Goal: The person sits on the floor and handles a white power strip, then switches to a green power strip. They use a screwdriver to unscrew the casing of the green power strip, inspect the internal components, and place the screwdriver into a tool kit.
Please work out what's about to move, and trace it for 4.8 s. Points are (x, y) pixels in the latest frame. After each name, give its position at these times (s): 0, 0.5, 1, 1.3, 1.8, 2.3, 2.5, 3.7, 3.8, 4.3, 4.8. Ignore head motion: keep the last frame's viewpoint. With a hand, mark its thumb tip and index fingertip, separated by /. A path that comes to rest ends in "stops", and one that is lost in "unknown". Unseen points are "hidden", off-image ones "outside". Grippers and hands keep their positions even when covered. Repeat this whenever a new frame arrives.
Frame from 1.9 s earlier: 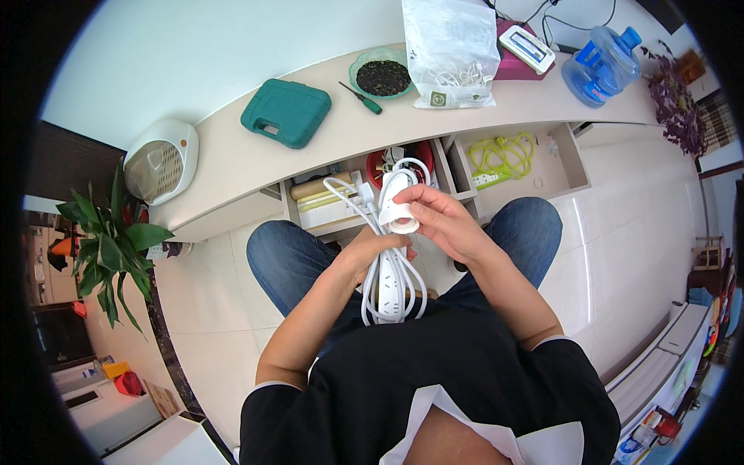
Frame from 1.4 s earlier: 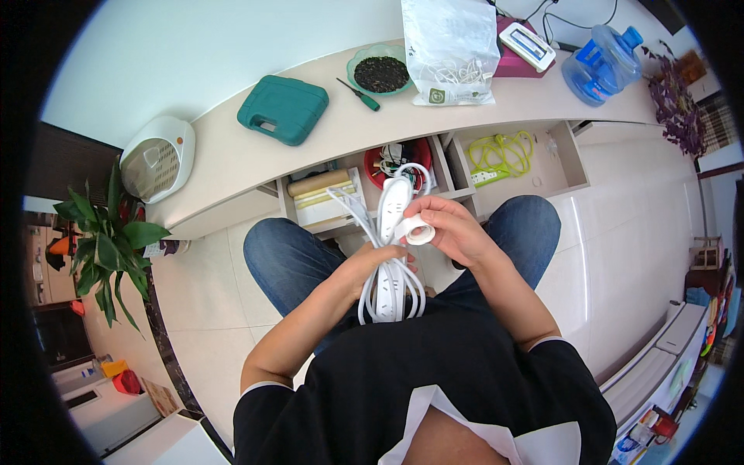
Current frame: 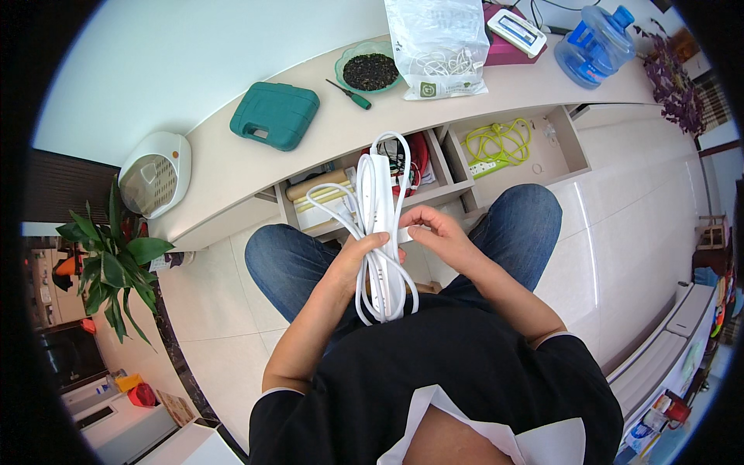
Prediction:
white power strip with coiled cord: (380, 236) (382, 236) (381, 233) (389, 233) (388, 231) (385, 229) (387, 229) (384, 227) (384, 227) (398, 230) (409, 233)
small white tape roll: (408, 235) (414, 229) (411, 232) (423, 233) (442, 231) (431, 235) (431, 236) (449, 229) (449, 228) (442, 221) hidden
left hand: (386, 234)/(394, 226) (392, 239)/(400, 228) (386, 238)/(388, 213) (395, 242)/(397, 210) (397, 240)/(397, 216) (392, 239)/(393, 216) (394, 241)/(396, 218) (388, 232)/(390, 219) (389, 232)/(391, 218) (401, 239)/(403, 220) (418, 242)/(417, 220)
right hand: (408, 232)/(402, 223) (396, 234)/(401, 227) (399, 235)/(394, 230) (411, 245)/(403, 223) (426, 241)/(422, 235) (421, 244)/(414, 231) (420, 248)/(415, 234) (438, 231)/(430, 230) (438, 232)/(430, 231) (434, 233)/(427, 222) (439, 236)/(408, 192)

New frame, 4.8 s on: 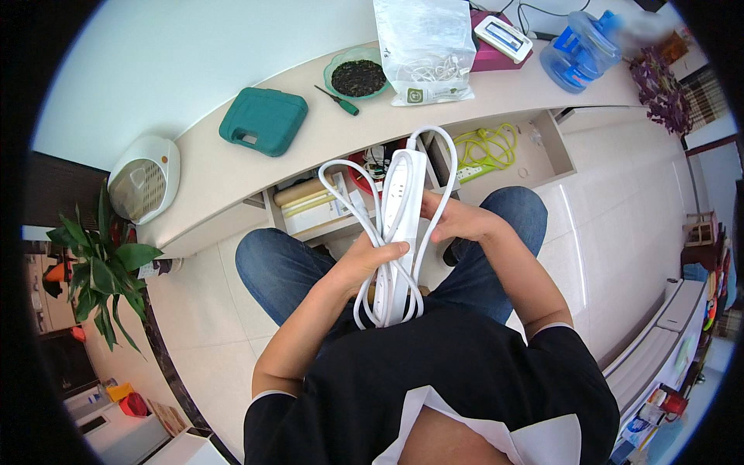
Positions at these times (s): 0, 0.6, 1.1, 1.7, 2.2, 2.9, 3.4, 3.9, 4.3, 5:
white power strip with coiled cord: (398, 236) (406, 237) (408, 238) (408, 241) (411, 241) (404, 221) (409, 261) (387, 243) (377, 201) (347, 162)
small white tape roll: hidden hidden hidden hidden hidden (416, 239) (420, 224) (425, 203) (403, 194) (369, 181)
left hand: (407, 245)/(405, 224) (410, 250)/(412, 234) (396, 242)/(406, 241) (420, 256)/(418, 240) (420, 254)/(421, 251) (410, 239)/(408, 225) (393, 286)/(404, 239) (371, 256)/(377, 227) (372, 221)/(366, 190) (345, 178)/(332, 151)
right hand: (427, 239)/(396, 196) (413, 241)/(383, 198) (408, 234)/(387, 207) (400, 235)/(392, 212) (415, 223)/(389, 201) (423, 266)/(396, 228) (406, 233)/(392, 228) (429, 222)/(410, 215) (396, 225)/(385, 226) (366, 176)/(358, 186)

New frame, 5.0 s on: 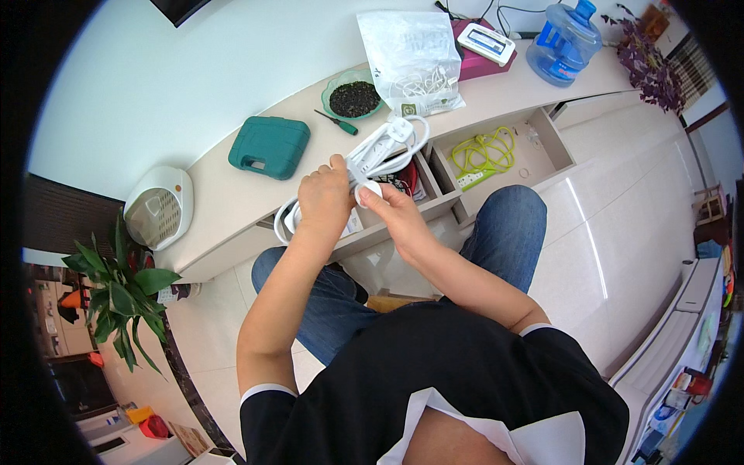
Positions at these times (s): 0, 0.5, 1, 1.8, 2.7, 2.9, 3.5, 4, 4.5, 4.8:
white power strip with coiled cord: (349, 178) (342, 186) (348, 203) (368, 227) (353, 227) (345, 223) (232, 326) (175, 429) (202, 427) (182, 335)
small white tape roll: (369, 193) (397, 212) (387, 206) (396, 218) (402, 221) (406, 223) (479, 304) (507, 353) (536, 408) (442, 363)
left hand: (349, 193)/(334, 169) (356, 198)/(348, 182) (331, 209)/(373, 208) (357, 226)/(389, 236) (365, 233)/(370, 219) (360, 235)/(367, 215) (284, 413)/(320, 320) outside outside (203, 397)/(211, 340)
right hand: (365, 188)/(360, 199) (393, 211)/(396, 229) (384, 208)/(383, 221) (386, 225)/(375, 217) (385, 233)/(383, 228) (388, 233)/(387, 229) (448, 381)/(434, 355) outside (485, 451)/(507, 446) (458, 352)/(438, 320)

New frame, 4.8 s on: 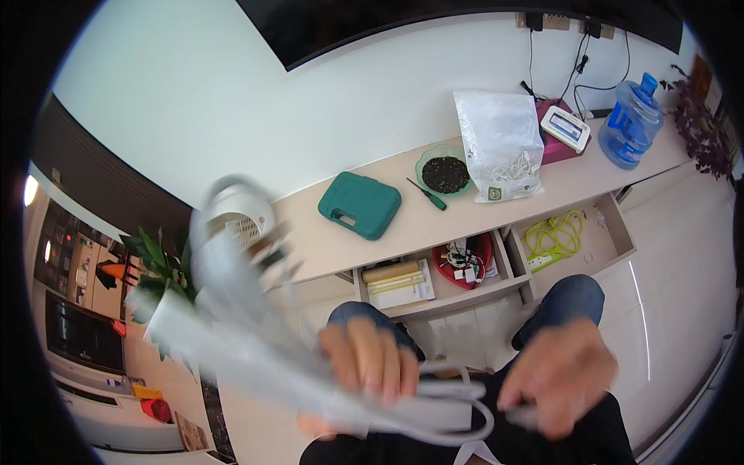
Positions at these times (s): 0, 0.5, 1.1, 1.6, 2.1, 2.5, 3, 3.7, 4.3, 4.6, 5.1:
white power strip with coiled cord: (314, 378) (405, 277) (419, 282) (429, 286) (432, 292) (427, 292) (423, 261) (431, 227) (422, 229) (421, 219) (421, 219)
small white tape roll: (525, 416) (464, 273) (461, 310) (457, 316) (443, 327) (468, 313) (534, 254) (581, 237) (571, 187) stops
left hand: (319, 428)/(344, 386) (379, 264)/(408, 253) (394, 276)/(420, 257) (401, 272)/(423, 266) (423, 279)/(427, 272) (413, 280)/(421, 275) (405, 245)/(422, 248) (402, 220)/(406, 222) (386, 231)/(383, 227) (384, 225)/(381, 220) (382, 214)/(378, 205)
right hand: (535, 410)/(530, 388) (441, 279)/(444, 263) (445, 312)/(452, 291) (448, 317)/(449, 299) (441, 331)/(438, 315) (456, 316)/(461, 298) (529, 257)/(534, 247) (571, 242)/(573, 243) (569, 188)/(572, 191) (578, 223)/(581, 232) (548, 261)/(543, 253)

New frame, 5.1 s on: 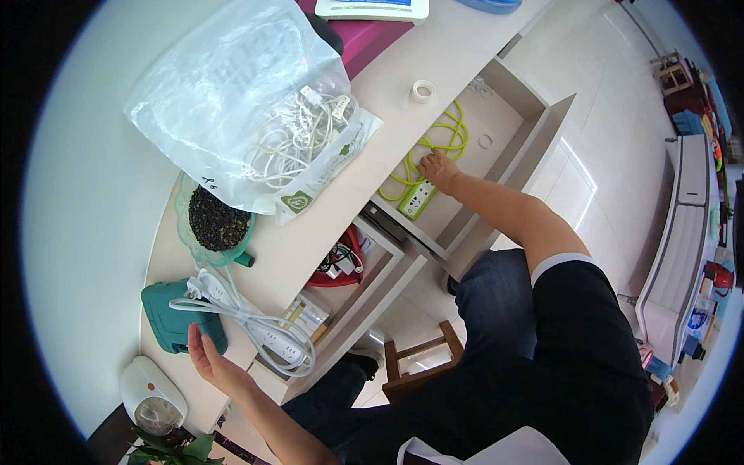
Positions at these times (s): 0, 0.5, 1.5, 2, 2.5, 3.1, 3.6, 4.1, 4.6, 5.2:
green power strip with cord: (421, 195) (453, 201) outside (298, 455) outside (329, 409) (309, 397) (297, 358) outside outside
left hand: (203, 338)/(192, 326) (206, 357)/(192, 340) outside/(344, 436) outside/(352, 452) outside outside/(387, 440) (383, 463)/(361, 426) outside/(375, 455) outside/(351, 458) outside/(377, 452)
right hand: (434, 176)/(421, 167) (488, 197)/(464, 165) (437, 391)/(418, 365) (419, 364)/(415, 347) (420, 386)/(415, 368) (405, 377)/(393, 355) (398, 367)/(383, 340) (409, 310)/(396, 293) (404, 312)/(403, 301) outside

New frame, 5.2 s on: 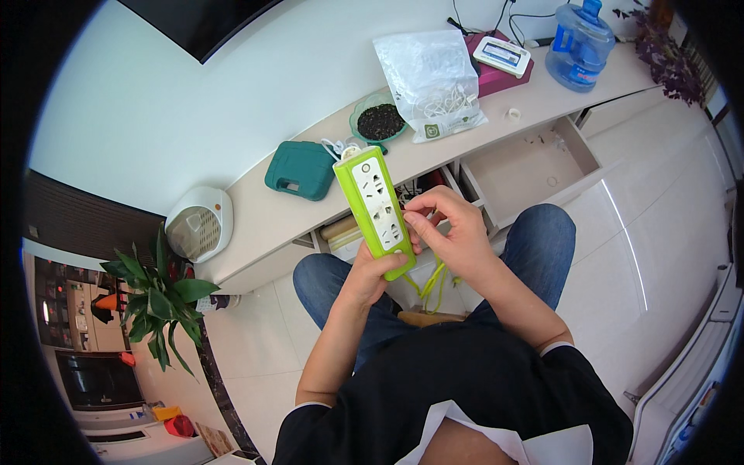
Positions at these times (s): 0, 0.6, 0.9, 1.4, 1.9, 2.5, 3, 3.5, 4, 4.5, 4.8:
green power strip with cord: (377, 214) (386, 216) (384, 217) (384, 220) (389, 226) (390, 227) (384, 224) (398, 220) (400, 233) (388, 247) (388, 245)
left hand: (406, 259)/(410, 223) (414, 262)/(410, 220) (414, 262)/(409, 220) (353, 230)/(412, 221) (365, 242)/(398, 216) (361, 234)/(402, 216) (350, 228)/(407, 216) (385, 230)/(421, 228) (404, 267)/(412, 235) (378, 274)/(407, 242) (374, 267)/(412, 244)
right hand: (413, 218)/(412, 210) (409, 218)/(410, 204) (402, 220)/(404, 195) (405, 218)/(401, 193) (404, 222)/(401, 194) (399, 221)/(402, 198) (403, 223)/(403, 213) (411, 216)/(415, 213) (419, 238)/(420, 232) (407, 257)/(409, 251) (405, 251)/(407, 245)

